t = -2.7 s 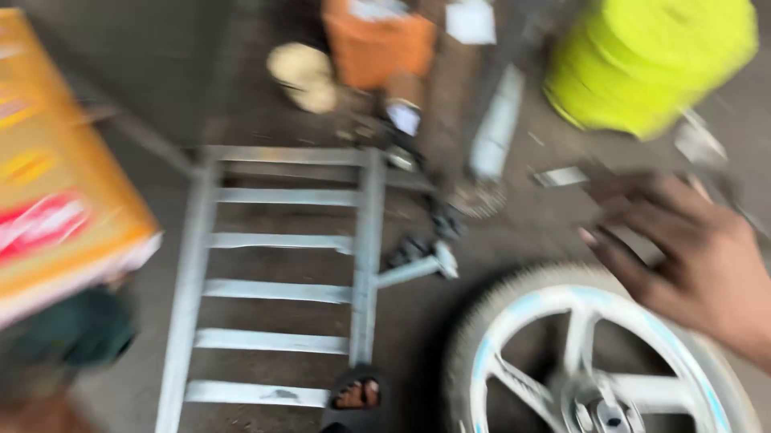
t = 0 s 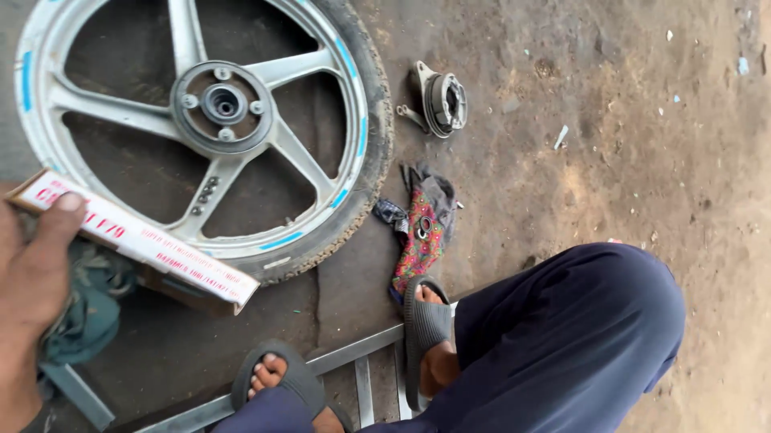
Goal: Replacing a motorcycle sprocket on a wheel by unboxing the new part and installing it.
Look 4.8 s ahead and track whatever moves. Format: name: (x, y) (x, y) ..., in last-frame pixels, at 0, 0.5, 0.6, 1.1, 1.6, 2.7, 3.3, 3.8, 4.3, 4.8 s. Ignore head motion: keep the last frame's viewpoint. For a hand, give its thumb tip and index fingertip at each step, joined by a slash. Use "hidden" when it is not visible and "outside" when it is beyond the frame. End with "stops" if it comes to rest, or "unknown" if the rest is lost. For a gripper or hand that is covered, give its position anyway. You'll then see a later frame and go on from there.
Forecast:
orange cardboard parts box: (139, 247) (149, 247) (168, 245) (74, 266) outside (8, 308) (38, 324) (39, 319) (54, 313) (45, 362)
dark green rag: (84, 307) (93, 297) (100, 303) (22, 315) outside outside outside outside outside outside
left hand: (68, 198)/(58, 197) (66, 194)/(45, 189) (79, 193)/(46, 177) outside outside outside outside outside outside outside

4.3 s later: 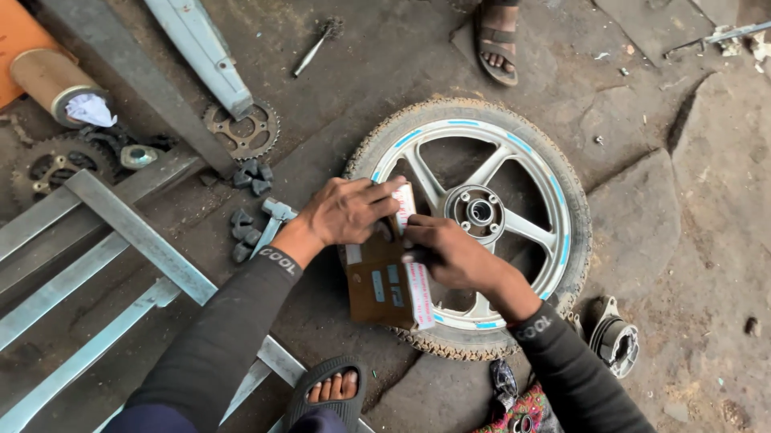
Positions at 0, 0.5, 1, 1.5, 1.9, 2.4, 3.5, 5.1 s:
orange cardboard parts box: (385, 267) (369, 282) (349, 285) (354, 292) (352, 301) (353, 293) (407, 252) (388, 212)
dark green rag: (348, 195) (322, 161) hidden hidden hidden hidden (372, 217) (319, 180)
strip of clear packing tape: hidden hidden hidden hidden hidden hidden (424, 237) (747, 394)
left hand: (372, 215)/(390, 204) (363, 237)/(405, 211) (321, 249)/(335, 240) (321, 255)/(325, 247) (317, 253)/(321, 245) (320, 253)/(321, 245) (408, 229)/(411, 188) (356, 232)/(384, 206)
right hand: (404, 257)/(410, 250) (384, 272)/(373, 255) (369, 309)/(340, 277) (355, 287)/(341, 273) (356, 299)/(340, 280) (358, 288)/(349, 275) (428, 267)/(421, 250) (641, 409)/(650, 399)

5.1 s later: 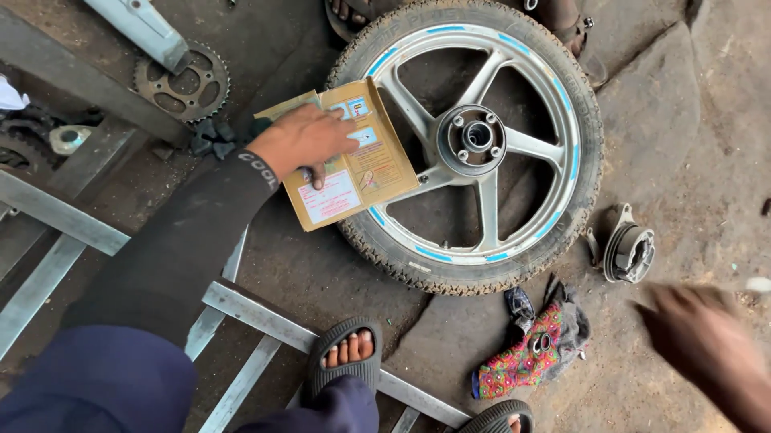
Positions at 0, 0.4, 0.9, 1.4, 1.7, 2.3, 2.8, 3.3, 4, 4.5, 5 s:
orange cardboard parts box: (347, 154) (340, 138) (306, 152) (300, 142) (312, 144) (335, 152) (328, 147) (336, 143) (327, 139) (402, 116) (446, 163)
dark green rag: (255, 130) (252, 157) (249, 191) (245, 225) (245, 233) (308, 295) (298, 261) (278, 252) (283, 239) (285, 235) (317, 243)
strip of clear packing tape: (749, 286) (560, 230) stops
white plastic packet with barcode: hidden hidden (315, 169) (315, 169) (315, 169) (315, 169) (332, 174) (309, 192) (299, 171) (314, 168) (340, 174)
brown cardboard sprocket sleeve: hidden hidden (296, 135) (296, 135) (296, 135) (296, 135) (296, 135) (296, 135) (316, 135) (389, 127) (445, 180)
left hand: (313, 184)/(340, 147) (333, 212)/(353, 181) (242, 239)/(254, 218) (323, 218)/(319, 180) (308, 213)/(306, 189) (348, 241)/(331, 239) (316, 210)/(278, 180) (284, 183)/(286, 185) (256, 174)/(269, 171) (270, 165)/(283, 163) (315, 166)/(309, 165)
right hand: (637, 315)/(647, 304) (375, 210)/(372, 176) (374, 193)/(359, 168) (358, 157)/(373, 131) (432, 137)/(434, 110) (399, 166)/(401, 161) (376, 164)/(399, 157) (393, 163)/(402, 170) (374, 154)/(381, 157) (436, 157)/(448, 161) (471, 193)/(482, 187)

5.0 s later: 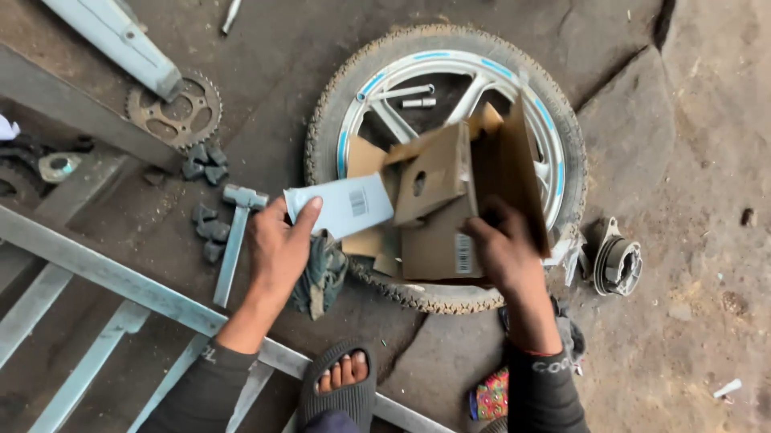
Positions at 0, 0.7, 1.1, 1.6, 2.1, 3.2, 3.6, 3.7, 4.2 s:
orange cardboard parts box: (440, 192) (445, 212) (404, 207) (322, 206) (326, 207) (312, 242) (318, 229) (327, 222) (276, 246)
dark green rag: (320, 274) (333, 275) (312, 278) (258, 297) (267, 267) (312, 262) (293, 257) (298, 254) hidden
white plastic packet with barcode: (341, 206) (347, 213) (301, 211) (228, 239) (304, 238) (283, 284) (304, 309) stops
brown cardboard sprocket sleeve: (440, 204) (440, 221) (402, 226) (423, 228) (443, 227) (538, 165) (489, 137) (506, 132) (334, 259)
left hand: (317, 201)/(310, 200) (342, 232)/(329, 205) (303, 232)/(288, 202) (227, 255)/(198, 248) (281, 207)/(270, 196) (323, 270)/(317, 231) (301, 263)/(289, 239) (291, 252)/(265, 222) (294, 278)/(300, 218)
right hand: (466, 219)/(475, 213) (480, 238)/(494, 225) (491, 228)/(495, 209) (515, 219)/(518, 199) (516, 226)/(519, 211) (527, 244)/(524, 229) (542, 210)/(539, 191) (536, 214)/(534, 192) (408, 257)/(441, 215)

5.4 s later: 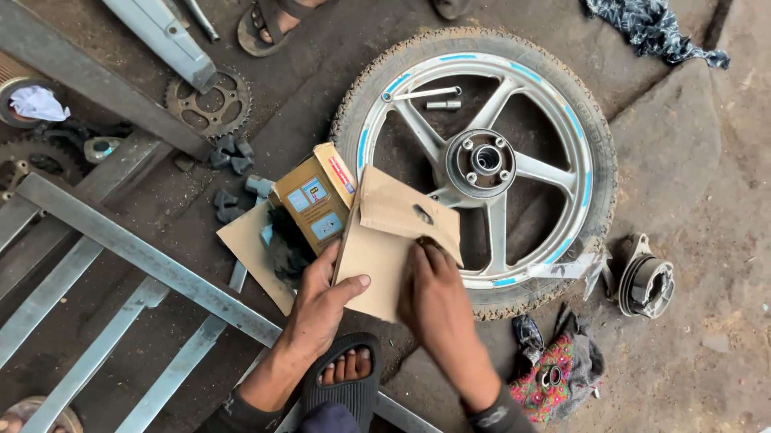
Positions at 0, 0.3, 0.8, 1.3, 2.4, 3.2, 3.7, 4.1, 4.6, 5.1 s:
brown cardboard sprocket sleeve: (395, 247) (391, 227) (342, 222) (150, 188) (326, 216) (408, 287) (409, 329) (424, 298) (432, 306) (463, 293)
small metal sprocket: hidden hidden (384, 246) (333, 265) (290, 219) stops
small torn cardboard scrap: hidden hidden hidden hidden hidden hidden (580, 168) (599, 318) (662, 304) (662, 304)
left hand: (364, 280)/(371, 239) (361, 281)/(356, 227) (325, 270)/(324, 226) (160, 257)/(131, 223) (269, 288)/(262, 229) (407, 269)/(395, 233) (396, 298)/(387, 246) (404, 268)/(396, 233) (416, 294)/(401, 254) (426, 273)/(401, 216)
right hand: (409, 275)/(413, 252) (409, 260)/(422, 231) (379, 263)/(388, 236) (347, 250)/(327, 247) (306, 265)/(332, 191) (441, 260)/(440, 234) (572, 156)/(577, 158) (593, 299)/(627, 281) (483, 265)/(478, 227) (519, 229)/(495, 205)

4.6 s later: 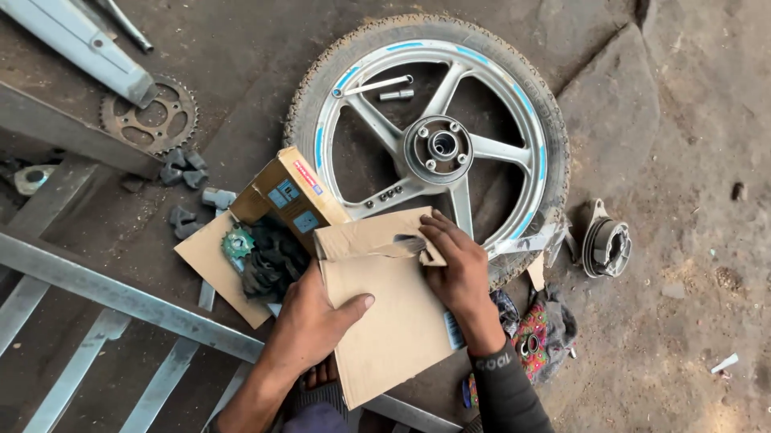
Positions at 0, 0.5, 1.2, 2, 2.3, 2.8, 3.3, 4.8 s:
brown cardboard sprocket sleeve: (388, 307) (416, 290) (414, 297) (445, 285) (417, 300) (425, 297) (430, 307) (346, 201)
large torn cardboard flap: hidden hidden (408, 245) (488, 221) (374, 174) (364, 181) (380, 206) (380, 206)
left hand: (369, 298)/(351, 258) (374, 276)/(343, 221) (390, 276)/(401, 211) (497, 206)/(500, 200) (411, 132)/(412, 125) (382, 174)/(355, 156) (426, 271)/(426, 255) (300, 195)/(303, 193)
right hand: (436, 256)/(425, 220) (466, 216)/(439, 196) (438, 265)/(439, 256) (482, 251)/(492, 251) (465, 294)/(479, 281) (470, 290)/(472, 275) (459, 291)/(466, 279) (407, 259)/(444, 204)

